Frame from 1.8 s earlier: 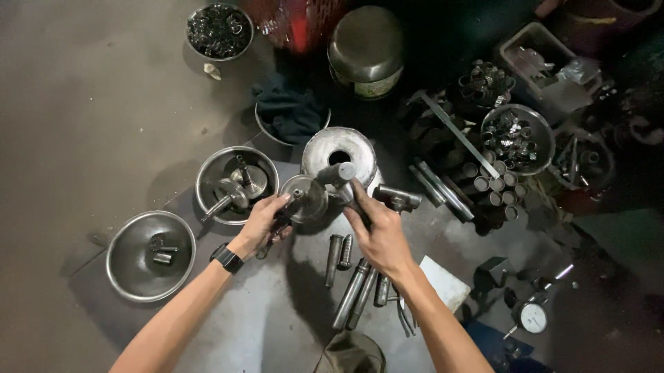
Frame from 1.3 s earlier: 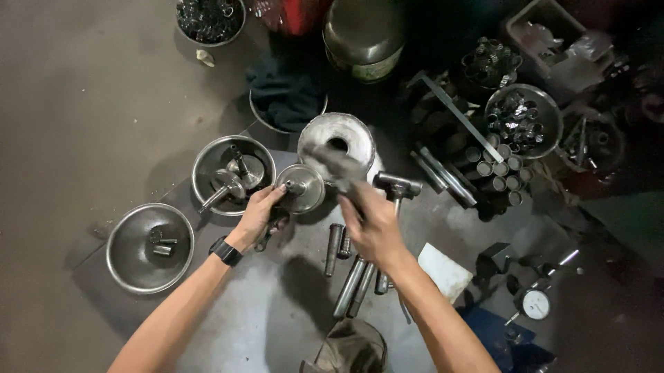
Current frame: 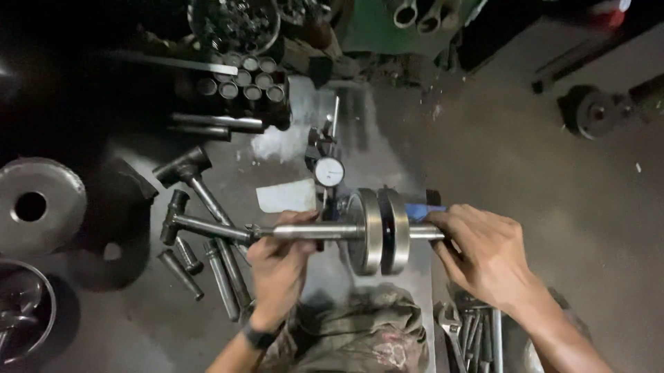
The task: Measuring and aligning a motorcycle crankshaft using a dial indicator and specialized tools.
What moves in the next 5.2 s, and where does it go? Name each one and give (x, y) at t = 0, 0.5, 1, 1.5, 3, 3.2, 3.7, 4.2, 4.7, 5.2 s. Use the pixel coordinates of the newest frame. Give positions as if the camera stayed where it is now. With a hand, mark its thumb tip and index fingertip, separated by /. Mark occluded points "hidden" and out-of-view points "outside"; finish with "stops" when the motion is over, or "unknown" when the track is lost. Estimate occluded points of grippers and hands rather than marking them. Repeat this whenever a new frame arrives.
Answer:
steel crankshaft with connecting rod: (377, 231) (372, 224) (364, 221) (361, 227) (361, 225) (361, 224) (359, 222) (374, 215) (397, 287) (380, 232)
left hand: (312, 244)/(309, 217) (330, 231)/(332, 221) (326, 227)/(328, 231) (343, 241)/(338, 232) (344, 240)/(341, 227) (342, 239)/(338, 228) (325, 224)/(329, 230) (283, 252)/(282, 241) (358, 225)/(396, 235) (316, 219)/(340, 184)
right hand: (435, 242)/(431, 219) (416, 232)/(415, 217) (403, 228)/(401, 215) (425, 228)/(421, 233) (418, 236)/(418, 224) (417, 235)/(419, 214) (352, 175)/(354, 179) (382, 203)/(374, 195) (416, 260)/(395, 242) (429, 256)/(423, 235)

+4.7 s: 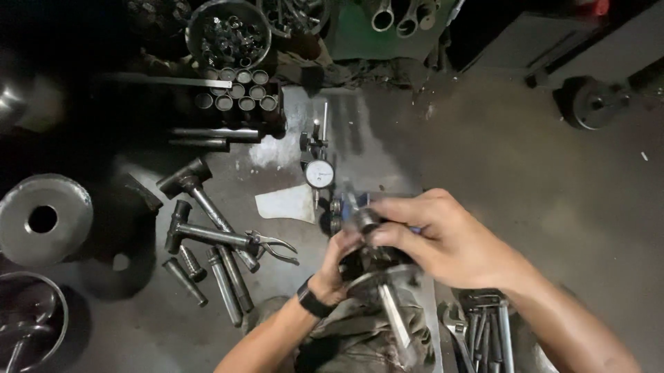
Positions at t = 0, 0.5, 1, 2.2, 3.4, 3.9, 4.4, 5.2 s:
steel crankshaft with connecting rod: (378, 271) (362, 222) (363, 223) (355, 225) (357, 224) (356, 225) (365, 237) (343, 303)
left hand: (344, 218)/(382, 227) (298, 210)/(322, 179) (325, 232)/(329, 229) (333, 237)/(331, 232) (337, 241)/(333, 237) (338, 244)/(325, 240) (322, 263)/(319, 253) (266, 301)/(309, 267)
right hand: (383, 239)/(368, 226) (412, 244)/(407, 225) (397, 229)/(395, 210) (400, 214)/(396, 234) (399, 229)/(401, 227) (379, 204)/(383, 179) (373, 253)/(362, 245) (365, 232)/(353, 220)

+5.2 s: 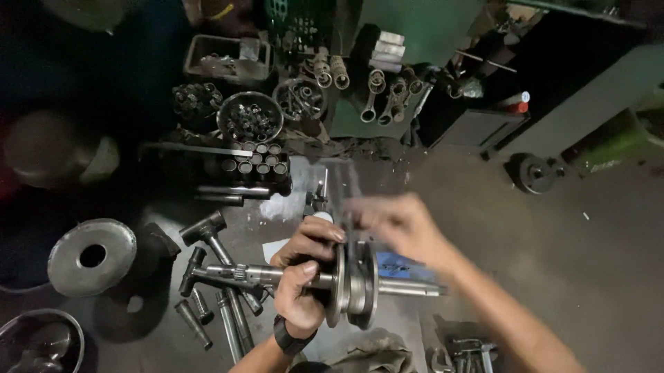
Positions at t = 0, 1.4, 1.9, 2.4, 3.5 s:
left hand: (306, 268)/(332, 252) (299, 264)/(313, 270) (305, 265)/(319, 270) stops
right hand: (366, 240)/(357, 232) (391, 262)/(390, 261) (383, 258)/(398, 266) (388, 288)/(382, 285) (366, 264)/(366, 261)

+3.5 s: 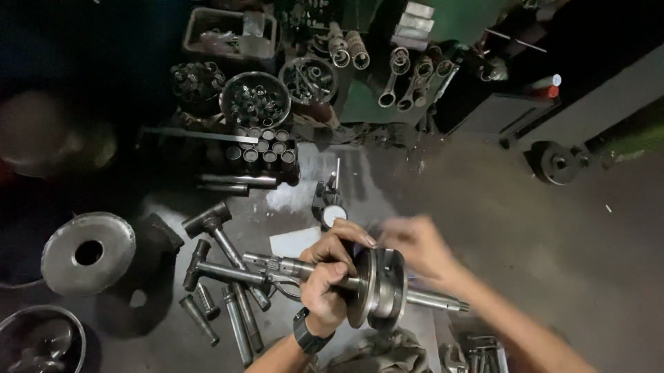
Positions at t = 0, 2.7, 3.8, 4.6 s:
steel crankshaft with connecting rod: (378, 288) hidden (350, 276) (350, 272)
right hand: (387, 260)/(386, 256) (119, 240)/(123, 250) (383, 263)/(359, 251) (401, 313)/(388, 320)

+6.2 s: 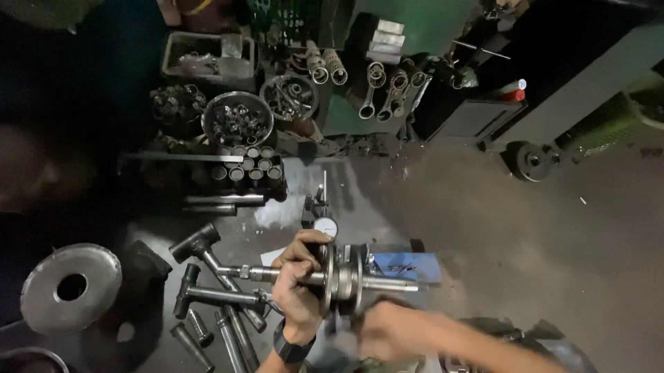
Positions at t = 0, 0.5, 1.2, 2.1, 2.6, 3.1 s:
steel crankshaft with connecting rod: (344, 280) (347, 284) (350, 288) (355, 292) (350, 290) (345, 280)
left hand: (302, 264)/(310, 271) (305, 268)/(314, 274) (309, 271)/(318, 276) (318, 278)/(323, 283) (319, 275)/(325, 281) (310, 266)/(317, 274)
right hand: (362, 329)/(342, 324) (374, 254)/(350, 240) (375, 288)/(360, 272) (376, 255)/(376, 246) (374, 293)/(372, 268) (364, 363)/(352, 351)

